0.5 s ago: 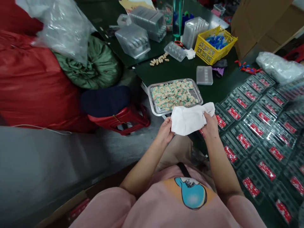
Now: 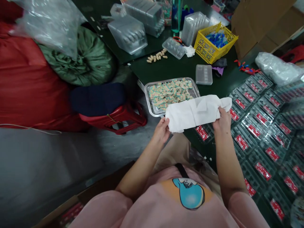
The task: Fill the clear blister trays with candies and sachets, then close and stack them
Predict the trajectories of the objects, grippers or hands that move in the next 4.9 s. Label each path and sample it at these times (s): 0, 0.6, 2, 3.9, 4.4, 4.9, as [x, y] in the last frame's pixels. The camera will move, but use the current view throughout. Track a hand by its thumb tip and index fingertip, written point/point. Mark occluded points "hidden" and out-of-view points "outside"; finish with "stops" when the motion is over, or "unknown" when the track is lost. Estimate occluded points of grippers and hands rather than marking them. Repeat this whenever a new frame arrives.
large white tissue: [196, 113] [179, 121] [176, 122] [148, 120] [159, 125] [171, 134]
left hand: [171, 118]/[169, 119] [169, 120]/[169, 119] [166, 123]/[163, 121] [142, 119]/[140, 116] [154, 124]/[154, 121] [164, 132]/[163, 128]
right hand: [217, 107]/[222, 100] [193, 114]/[195, 108] [189, 113]/[193, 109] [181, 59]/[188, 51] [172, 128]/[171, 115] [186, 126]/[187, 127]

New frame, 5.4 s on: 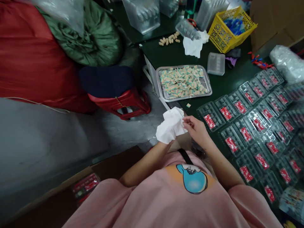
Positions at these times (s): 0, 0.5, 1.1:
large white tissue: [171, 125] [183, 123] [179, 121]
right hand: [183, 125]/[181, 121] [187, 119]/[187, 120] [185, 113]/[185, 110]

